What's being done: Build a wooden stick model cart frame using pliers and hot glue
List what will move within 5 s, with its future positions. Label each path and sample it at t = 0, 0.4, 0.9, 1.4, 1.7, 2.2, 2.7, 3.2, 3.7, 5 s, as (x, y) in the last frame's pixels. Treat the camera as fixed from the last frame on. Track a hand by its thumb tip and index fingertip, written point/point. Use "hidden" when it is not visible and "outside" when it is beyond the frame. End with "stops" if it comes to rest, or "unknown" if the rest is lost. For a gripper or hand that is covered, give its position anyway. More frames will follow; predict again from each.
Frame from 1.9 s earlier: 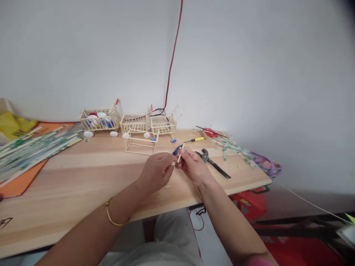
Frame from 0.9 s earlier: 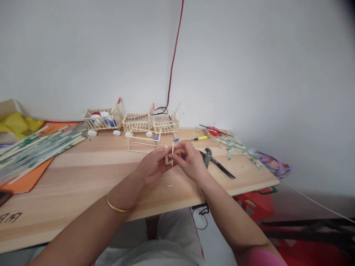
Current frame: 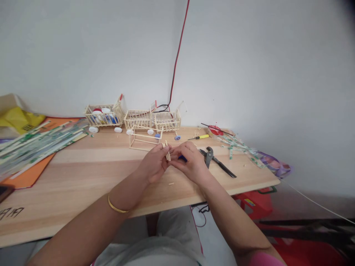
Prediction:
left hand: (172, 147)/(171, 149) (176, 149)/(177, 151) (174, 148)/(173, 151) (173, 148)/(175, 151) (172, 146)/(176, 146) (177, 151)/(182, 152) (177, 151)/(184, 153) (175, 149)/(179, 151) (178, 151)/(178, 159) (180, 156)/(173, 165)
right hand: (170, 161)/(172, 157) (171, 161)/(173, 159) (171, 161)/(173, 157) (171, 161)/(175, 158) (171, 161)/(174, 160) (171, 161)/(175, 169) (170, 160)/(170, 169) stops

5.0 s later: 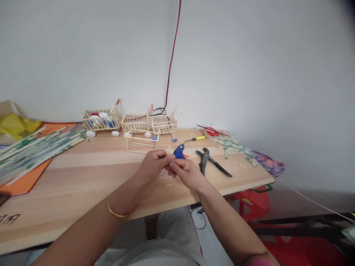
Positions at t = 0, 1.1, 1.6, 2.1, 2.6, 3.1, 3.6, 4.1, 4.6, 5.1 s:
black cutting pliers: (209, 160) (208, 160) (198, 160) (191, 164) (193, 165) (193, 165) (190, 163) (185, 163) (185, 163) (189, 166)
short wooden stick: (170, 151) (175, 154) (175, 154) (178, 157) (178, 157) (179, 156) (179, 156) (176, 155) (175, 155) (173, 159)
left hand: (176, 157)/(170, 166) (177, 158)/(179, 162) (177, 158)/(180, 162) (177, 161)/(179, 168) (177, 161)/(179, 169) (177, 161)/(178, 169) (176, 161)/(176, 170) (175, 161)/(174, 169) (174, 160)/(175, 165) (153, 162)/(149, 167)
right hand: (170, 163)/(167, 171) (204, 170)/(212, 160) (202, 177)/(199, 158) (201, 181)/(193, 162) (202, 182)/(192, 164) (203, 180)/(193, 164) (194, 176)/(195, 167) (189, 173)/(194, 166) (188, 173)/(193, 167) (188, 174)/(193, 177)

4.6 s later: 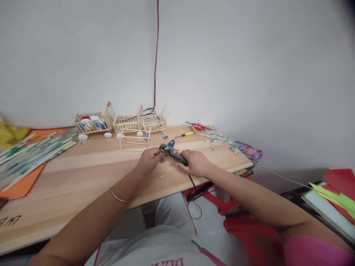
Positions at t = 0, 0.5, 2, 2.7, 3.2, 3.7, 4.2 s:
black cutting pliers: (174, 154) (177, 156) (169, 175) (162, 176) (161, 178) (159, 169) (159, 166)
short wooden stick: (165, 149) (165, 153) (150, 160) (141, 164) (139, 165) (140, 161) (142, 162)
left hand: (165, 154)/(166, 158) (146, 157)/(143, 162) (179, 178)/(188, 194) (173, 184)/(182, 197) (171, 183)/(179, 197) (142, 161)/(142, 164) (146, 160)/(145, 168)
right hand: (178, 164)/(182, 159) (178, 164)/(183, 168) (160, 161)/(165, 181) (150, 168)/(159, 182) (148, 168)/(157, 182) (153, 171)/(163, 182) (157, 175)/(164, 180)

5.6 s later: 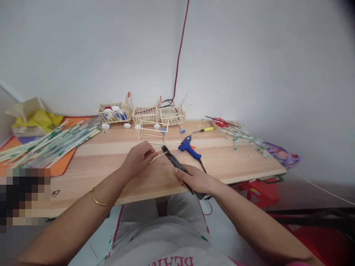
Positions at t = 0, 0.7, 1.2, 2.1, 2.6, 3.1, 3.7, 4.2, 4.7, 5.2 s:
black cutting pliers: (177, 165) (170, 160) (169, 160) (181, 161) (180, 162) (175, 154) (165, 156) stops
short wooden stick: hidden (156, 154) (154, 155) hidden hidden (148, 148) (149, 150) stops
left hand: (156, 153)/(152, 156) (160, 155)/(156, 165) (160, 156)/(160, 159) (153, 156)/(151, 158) (149, 148)/(149, 150) (152, 147)/(151, 149) (153, 149)/(154, 152) (153, 149)/(153, 154) stops
right hand: (174, 169)/(180, 180) (169, 170)/(175, 173) (169, 171)/(177, 171) (181, 167)/(177, 172) (179, 171)/(175, 173) (173, 165)/(173, 164) (166, 170)/(168, 156) (167, 171)/(169, 160) (167, 171)/(171, 162) (167, 170)/(175, 169)

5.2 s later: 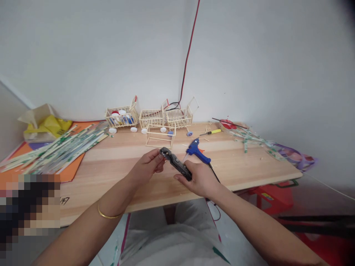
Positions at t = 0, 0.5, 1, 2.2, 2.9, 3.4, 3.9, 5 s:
black cutting pliers: (176, 163) (178, 162) (180, 163) (195, 152) (225, 156) (225, 154) (229, 158) (229, 158)
short wooden stick: (163, 156) hidden hidden (165, 157) (157, 159) stops
left hand: (166, 155)/(165, 160) (168, 156)/(167, 162) (170, 159)/(169, 162) (166, 155)/(164, 158) (158, 154)/(160, 156) (160, 154)/(161, 155) unknown
right hand: (177, 176)/(186, 174) (180, 175)/(188, 170) (182, 174)/(189, 170) (195, 163)/(201, 163) (221, 162)/(229, 152) (221, 158)/(224, 146) (210, 163)/(206, 156) (190, 175)/(184, 172)

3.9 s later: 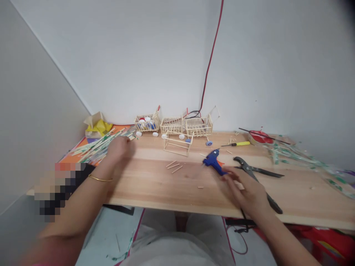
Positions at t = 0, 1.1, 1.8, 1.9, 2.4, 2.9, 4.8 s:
pair of wooden chopsticks: hidden hidden hidden hidden hidden (144, 145) (244, 226)
clear and green chopstick wrapper: hidden hidden hidden hidden hidden (144, 145) (114, 167)
right hand: (226, 178)/(223, 169) (201, 185)/(197, 181) (201, 185)/(196, 182) (201, 185)/(196, 182) (201, 185)/(196, 182) (199, 186)/(195, 184) (254, 181)/(247, 181)

